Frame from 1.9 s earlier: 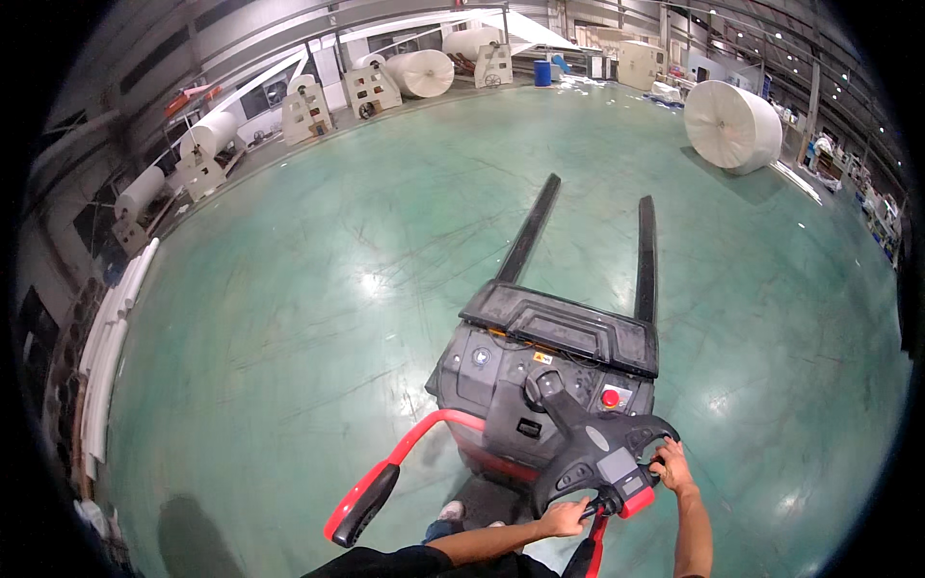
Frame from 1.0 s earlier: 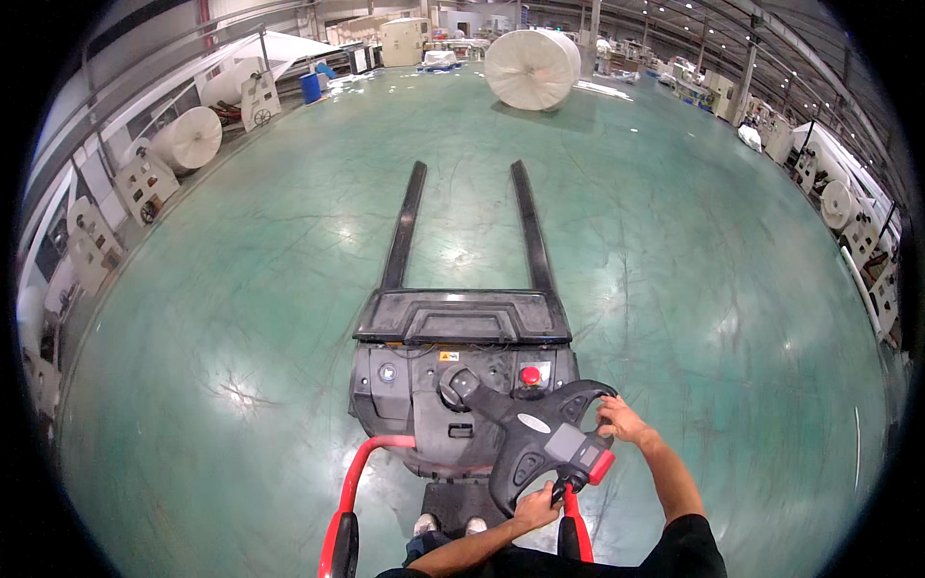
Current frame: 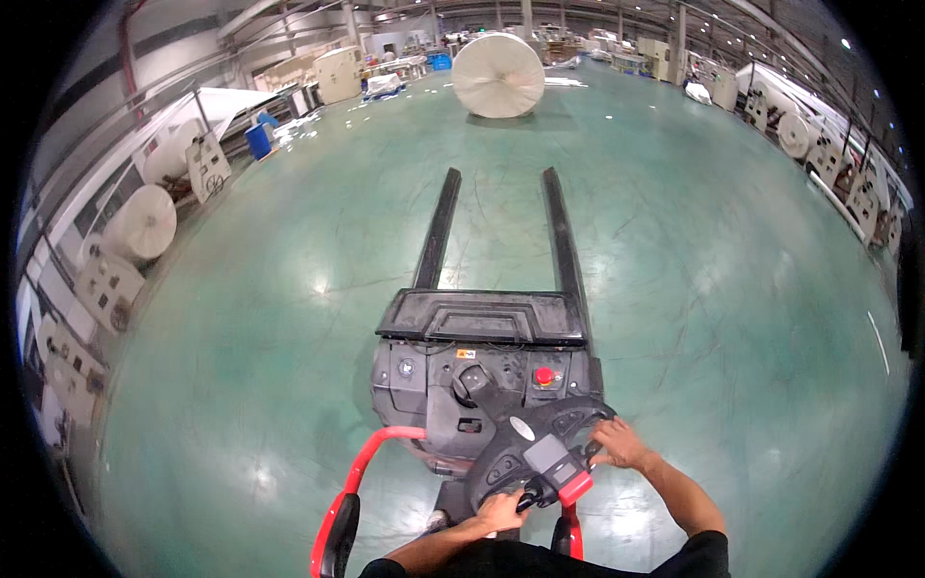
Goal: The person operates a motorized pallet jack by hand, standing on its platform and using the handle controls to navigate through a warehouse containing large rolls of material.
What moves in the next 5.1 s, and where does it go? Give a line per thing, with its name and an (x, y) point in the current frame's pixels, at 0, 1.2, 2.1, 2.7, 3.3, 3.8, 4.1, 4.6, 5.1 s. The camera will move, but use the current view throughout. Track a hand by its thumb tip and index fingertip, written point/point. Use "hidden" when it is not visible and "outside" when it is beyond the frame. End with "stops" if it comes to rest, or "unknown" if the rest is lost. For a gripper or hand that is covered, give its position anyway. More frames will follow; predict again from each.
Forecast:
black and red motorized pallet jack: (481, 357) (458, 371) (444, 379) (441, 385) stops
left hand: (528, 511)/(521, 494) (353, 425)/(363, 418) (354, 417)/(362, 413) (372, 478)/(379, 471) (404, 517)/(402, 509) (381, 497)/(385, 488) (379, 493)/(383, 484) (357, 465)/(365, 457) (368, 471)/(376, 462)
right hand: (588, 465)/(590, 439) (380, 472)/(393, 483) (379, 469)/(389, 457) (416, 512)/(444, 507) (469, 521)/(489, 518) (440, 510)/(458, 512) (438, 506)/(456, 508) (398, 497)/(420, 491) (406, 509)/(430, 503)

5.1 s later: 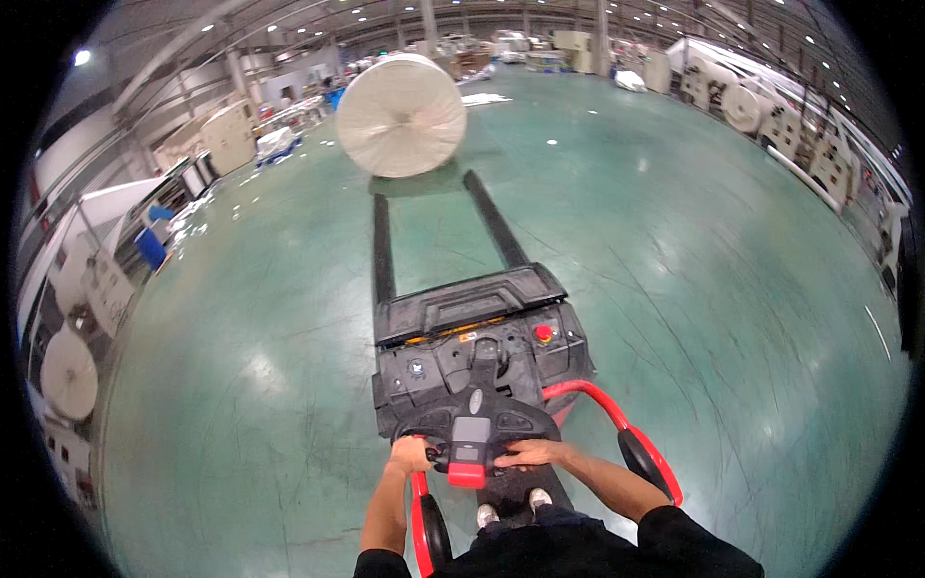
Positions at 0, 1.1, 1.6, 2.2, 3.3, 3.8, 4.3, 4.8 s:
left hand: (427, 464)/(430, 453) (532, 477)/(521, 472) (514, 482)/(502, 472) (486, 466)/(477, 459) (481, 459)/(475, 448) stops
right hand: (497, 468)/(509, 462) (602, 438)/(594, 416) (582, 445)/(588, 432) (556, 432)/(565, 430) (553, 438)/(559, 423) (550, 432)/(554, 425) stops

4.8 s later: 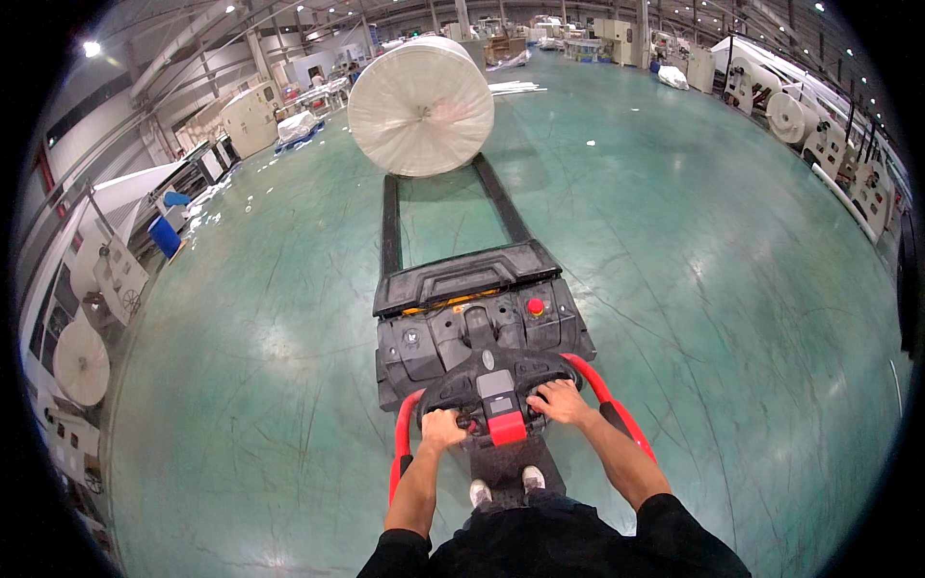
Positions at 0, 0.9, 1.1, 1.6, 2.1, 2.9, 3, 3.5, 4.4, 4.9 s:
black and red motorized pallet jack: (473, 312) (473, 305) (474, 301) (471, 287) (455, 286) (463, 251) (464, 247) (465, 238) (467, 232) (468, 229)
left hand: (471, 427)/(460, 419) (504, 432)/(495, 425) (490, 437)/(486, 424) (414, 411)/(423, 400) (412, 410)/(421, 396) (428, 366)/(435, 354) (430, 360)/(435, 349) (435, 357)/(432, 350) (440, 346)/(440, 338) (437, 346)/(435, 340)
right hand: (531, 401)/(541, 397) (563, 385)/(567, 379) (557, 403)/(559, 389) (487, 403)/(502, 408) (480, 396)/(496, 403) (499, 348)/(514, 347) (502, 345)/(514, 342) (504, 336)/(520, 333) (506, 320)/(521, 322) (507, 321)/(520, 314)

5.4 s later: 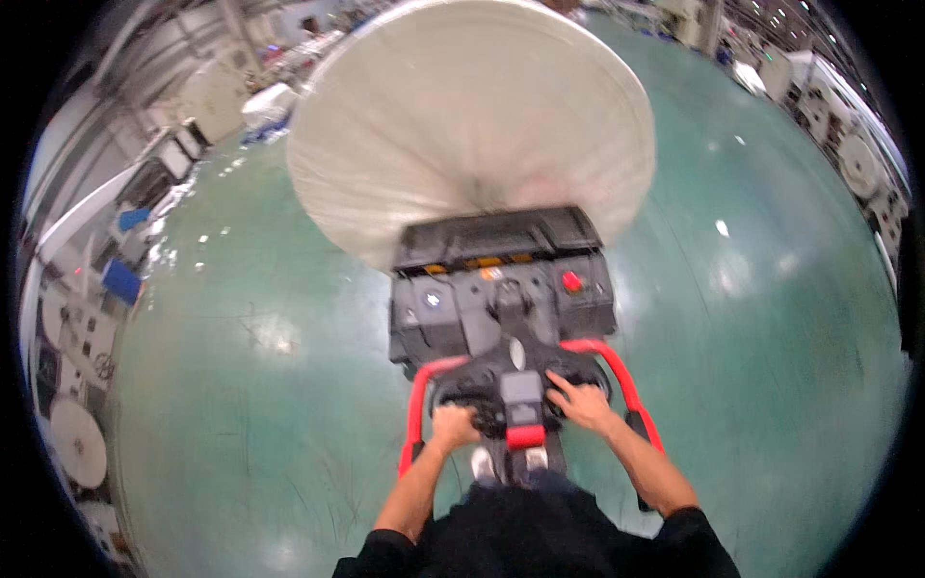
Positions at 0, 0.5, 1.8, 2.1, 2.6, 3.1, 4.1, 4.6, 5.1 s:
large white roll of material: (471, 136) (463, 133) (459, 132) (459, 134) (466, 134) (460, 138) (455, 156) (447, 157) (441, 160)
left hand: (475, 429)/(473, 416) (491, 412)/(491, 398) (485, 411)/(485, 399) (487, 411)/(487, 397) (488, 411)/(489, 396) (485, 410)/(488, 393) (483, 403)/(480, 386) (487, 407)/(483, 394) (486, 414)/(480, 399)
right hand: (552, 396)/(553, 371) (551, 380)/(557, 365) (545, 378)/(554, 364) (545, 378)/(553, 364) (546, 378)/(553, 365) (547, 380)/(554, 363) (555, 403)/(564, 376) (561, 409)/(568, 386) (557, 419)/(562, 399)

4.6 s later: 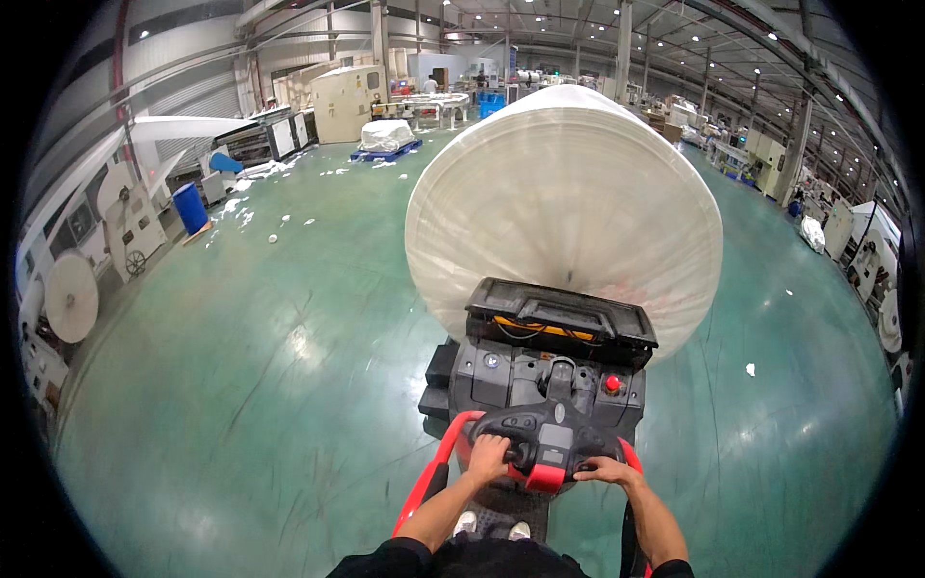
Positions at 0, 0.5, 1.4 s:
black and red motorized pallet jack: (552, 360) (553, 363) (556, 385)
left hand: (506, 461)/(507, 447) (503, 466)/(504, 450) (492, 486)/(495, 469)
right hand: (575, 478)/(583, 465) (571, 484)/(576, 473) (559, 511)/(568, 512)

